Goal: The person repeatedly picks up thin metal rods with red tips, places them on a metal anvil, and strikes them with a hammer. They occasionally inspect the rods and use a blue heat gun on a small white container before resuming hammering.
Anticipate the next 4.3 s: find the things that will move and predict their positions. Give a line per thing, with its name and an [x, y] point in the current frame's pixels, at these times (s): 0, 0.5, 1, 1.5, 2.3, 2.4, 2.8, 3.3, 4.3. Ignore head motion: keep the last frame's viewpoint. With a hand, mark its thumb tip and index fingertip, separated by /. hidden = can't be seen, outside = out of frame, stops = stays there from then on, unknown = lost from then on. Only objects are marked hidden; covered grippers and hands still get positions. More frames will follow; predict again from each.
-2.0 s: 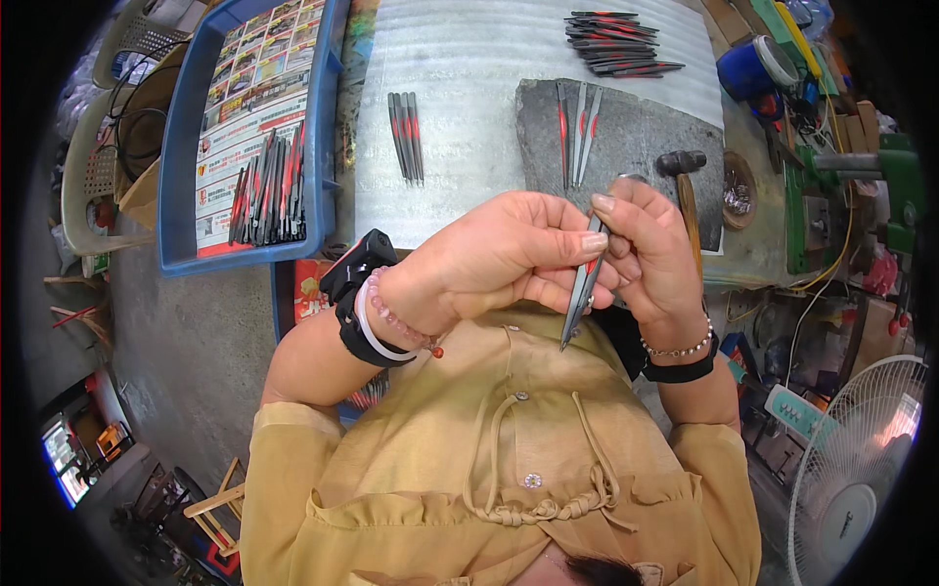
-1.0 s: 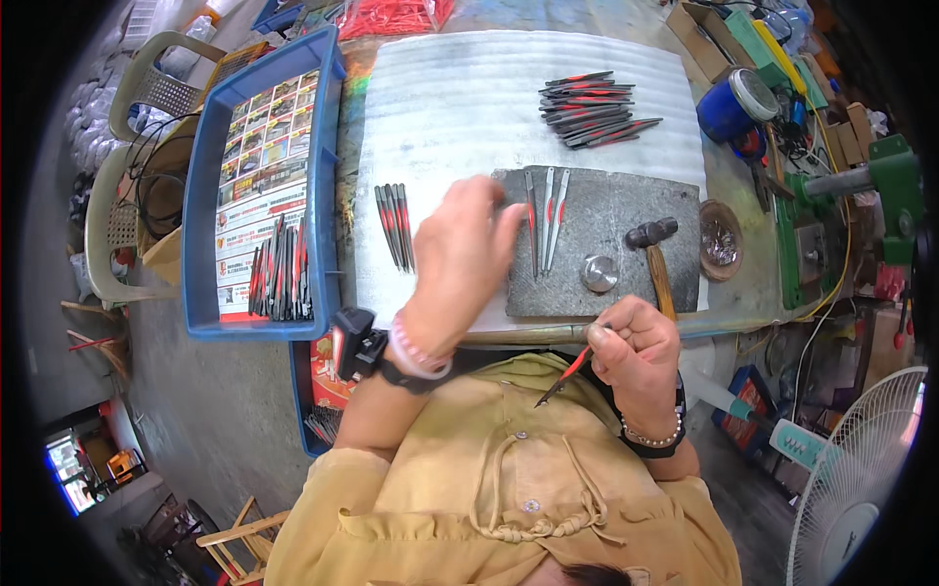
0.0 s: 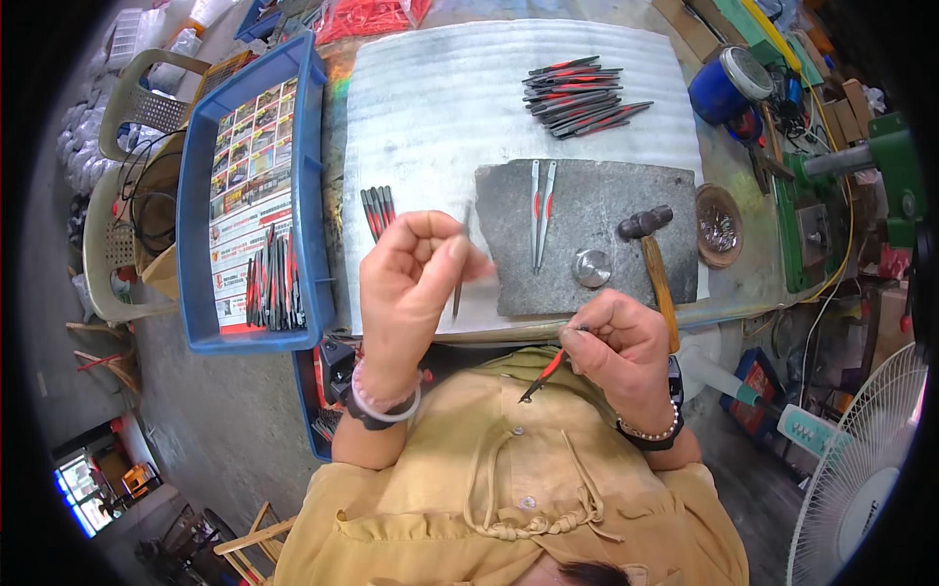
black and red rod with screw: [547, 371] [512, 372] [520, 381] [544, 378] [556, 362] [557, 363] [536, 354] [569, 364] [579, 366]
thin metal rod with red patch: [462, 259] [523, 343] [528, 362] [538, 371] [542, 365] [543, 364] [525, 352] [388, 217] hidden
thin metal rod with red patch: [536, 211] [536, 211] [536, 211] [536, 211] [536, 211] [536, 211] [536, 211] [536, 211] [514, 250]
left hand: [455, 241]/[458, 231] [518, 357]/[530, 332] [525, 366]/[537, 348] [540, 334]/[555, 337] [548, 324]/[567, 331] [549, 327]/[569, 332] [536, 327]/[547, 321] [375, 204]/[365, 202] [510, 229]/[504, 237]
right hand: [566, 336]/[574, 335] [540, 328]/[546, 329] [539, 347]/[548, 343] [561, 307]/[578, 324] [568, 287]/[580, 307] [568, 288]/[581, 309] [566, 287]/[570, 304] [595, 309]/[599, 317] [598, 329]/[601, 334]

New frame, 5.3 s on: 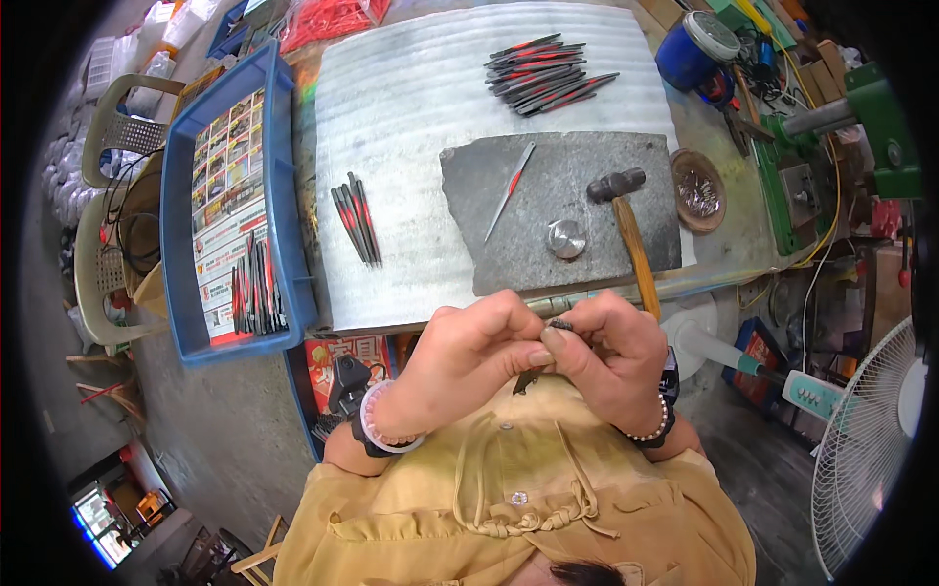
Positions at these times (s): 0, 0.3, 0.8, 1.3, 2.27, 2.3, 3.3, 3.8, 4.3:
black and red rod with screw: [533, 372] [544, 375] [550, 365] [546, 371] [540, 366] [538, 364] [562, 370] [538, 365] hidden
thin metal rod with red patch: [541, 349] [540, 365] [539, 361] [538, 369] [534, 361] [531, 358] hidden hidden hidden
thin metal rod with red patch: [512, 188] [512, 188] [512, 188] [512, 188] [512, 188] [512, 188] [517, 175] [554, 320] [556, 351]
left hand: [542, 354]/[527, 345] [553, 339]/[541, 331] [550, 325]/[551, 325] [553, 327]/[558, 334] [553, 318]/[551, 324] [553, 317]/[548, 321] [515, 174]/[497, 167] [542, 343]/[544, 317] [546, 367]/[544, 355]
right hand: [549, 332]/[562, 336] [557, 296]/[570, 313] [561, 283]/[572, 304] [570, 291]/[578, 315] [577, 291]/[577, 311] [576, 290]/[576, 311] [584, 322]/[589, 326] [569, 329]/[573, 326] [562, 344]/[573, 346]

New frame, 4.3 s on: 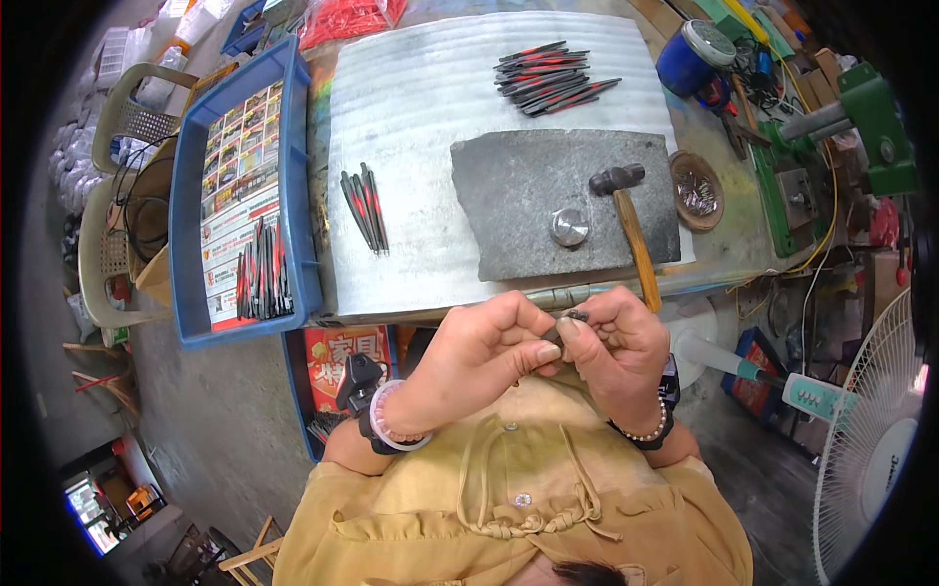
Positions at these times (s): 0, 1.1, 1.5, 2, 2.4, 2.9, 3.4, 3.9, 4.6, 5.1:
black and red rod with screw: hidden [542, 386] [554, 362] [552, 355] [768, 277] hidden hidden hidden hidden hidden
thin metal rod with red patch: [559, 331] [543, 367] [546, 356] [544, 352] [392, 240] [368, 208] [375, 204] stops
blue metal mug: [688, 64] [688, 64] [688, 64] [688, 64] [688, 64] [688, 64] [688, 64] [692, 63] [670, 251] [566, 353]
round white mug lid: [709, 42] [709, 42] [709, 42] [709, 42] [709, 42] [709, 42] [709, 42] [714, 41] [764, 190] [386, 404]
left hand: [550, 348]/[548, 337] [560, 349]/[548, 346] [554, 320]/[558, 323] [549, 316]/[554, 323] [390, 223]/[384, 219] [356, 197]/[342, 198] [373, 252]/[367, 240] [381, 282]/[377, 273] [684, 415]/[727, 181] outside/[342, 127]
right hand: [566, 323]/[576, 326] [561, 310]/[577, 325] [565, 282]/[578, 304] [560, 279]/[573, 302] [798, 239]/[793, 244] [750, 201]/[755, 209] [736, 104]/[741, 101] [716, 86]/[721, 98] [710, 303]/[689, 262] [636, 390]/[649, 358]

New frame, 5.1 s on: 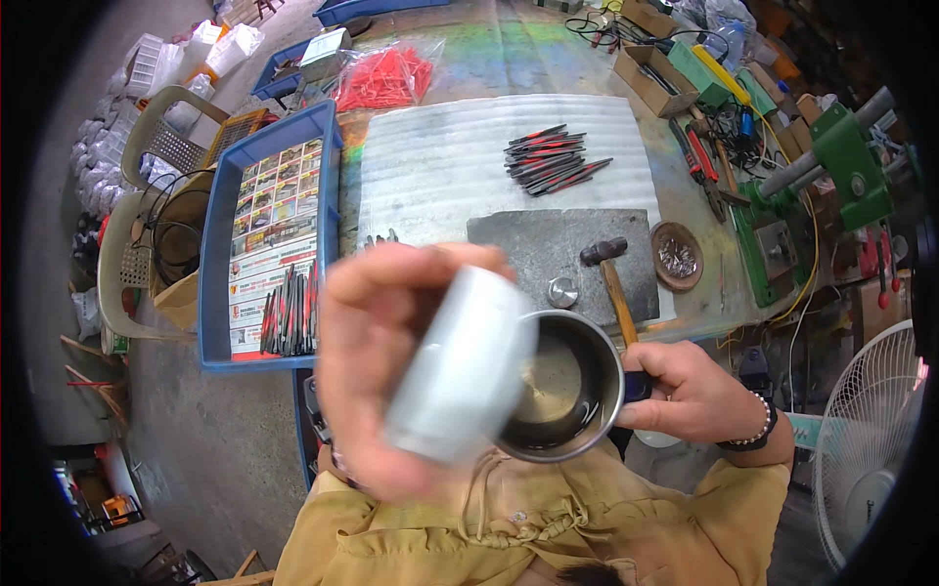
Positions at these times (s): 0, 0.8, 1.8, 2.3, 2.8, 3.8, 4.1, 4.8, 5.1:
blue metal mug: [555, 387] [558, 506] [560, 506] [566, 493] [569, 481] [587, 462] [591, 458] [599, 450] [600, 458]
round white mug lid: [461, 366] [418, 365] [455, 395] [460, 400] [456, 401] [457, 393] [458, 390] [461, 386] [425, 364]
left hand: [378, 488]/[423, 225] [323, 330]/[434, 304] [364, 337]/[492, 337] [353, 336]/[502, 342] [353, 335]/[509, 346] [334, 335]/[505, 344] [337, 321]/[510, 330] [346, 328]/[507, 326] [288, 340]/[455, 285]
right hand: [612, 417]/[624, 394] [666, 574]/[689, 526] outside/[680, 554] [664, 551]/[684, 543] [633, 526]/[682, 511] [653, 544]/[689, 524] [669, 534]/[697, 515] [691, 552]/[712, 521] [691, 555]/[704, 497]

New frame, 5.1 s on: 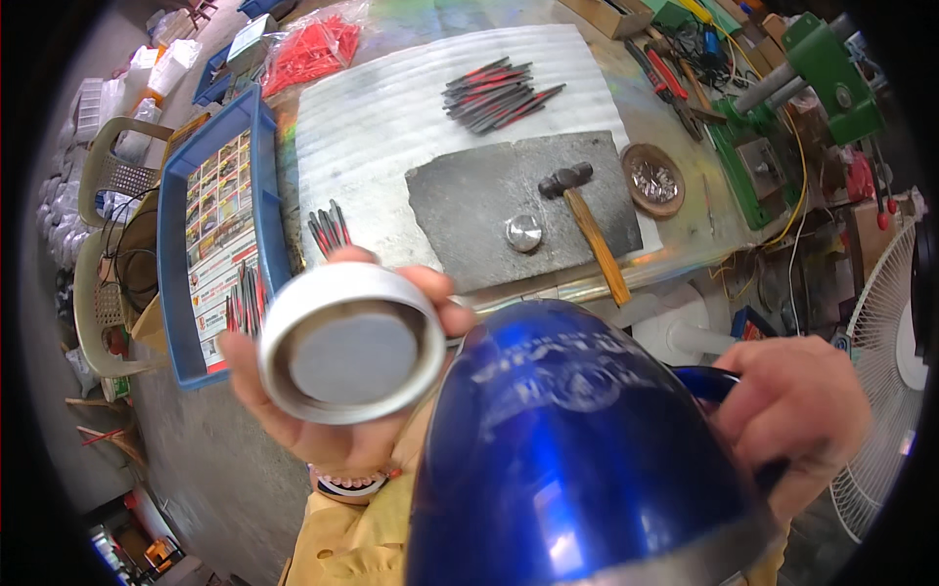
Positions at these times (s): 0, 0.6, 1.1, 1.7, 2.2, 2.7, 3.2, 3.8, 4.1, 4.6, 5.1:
blue metal mug: [580, 447] [529, 394] [617, 135] [635, 51] stops
round white mug lid: [352, 344] [507, 409] [650, 104] [645, 27] stops
wooden-handled ball-peen hammer: [581, 215] [581, 215] [581, 215] [581, 215] [581, 215] [591, 201] [625, 189] [620, 196] [625, 195] [694, 164] [662, 161]
thin metal rod with red patch: hidden hidden hidden hidden hidden hidden hidden [465, 86] [458, 52] [452, 219] [457, 242]
left hand: [199, 345]/[357, 241] [586, 480]/[565, 344] [405, 415]/[316, 212] [339, 298]/[373, 332] [370, 270]/[393, 305] [401, 238]/[409, 227] [441, 106]/[445, 104] [448, 91]/[440, 93] [441, 60]/[438, 62] [426, 226]/[427, 212] [448, 250]/[450, 239]
right hand: [714, 547]/[726, 471] [611, 404]/[624, 358] [685, 180]/[682, 174] [657, 62]/[659, 78] [668, 90]/[675, 88] [616, 244]/[613, 205] [596, 230]/[591, 222] [584, 239]/[587, 230] [585, 234]/[586, 223] [665, 191]/[668, 189] [653, 188]/[662, 189]

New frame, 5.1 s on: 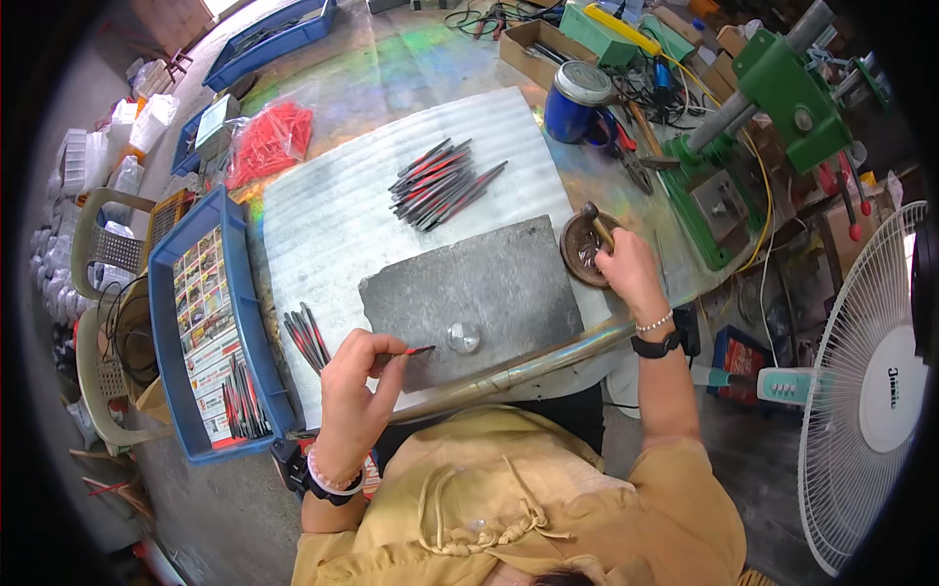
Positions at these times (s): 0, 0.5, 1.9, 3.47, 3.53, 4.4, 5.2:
wooden-handled ball-peen hammer: [603, 234] [627, 220] [471, 348] [509, 300] [510, 300] [512, 301] [508, 352]
thin metal rod with red patch: [405, 353] [399, 356] [397, 361] [419, 318] [420, 319] [444, 335] hidden
left hand: [398, 360]/[398, 352] [421, 357]/[422, 346] [419, 383]/[431, 370] [444, 327]/[450, 323] [444, 327]/[450, 324] [447, 333]/[458, 324] [468, 338]/[469, 330]
right hand: [604, 251]/[614, 250] [618, 234]/[621, 236] [463, 391]/[468, 378] [508, 325]/[502, 303] [507, 325]/[501, 304] [507, 329]/[502, 307] [548, 388]/[539, 332]

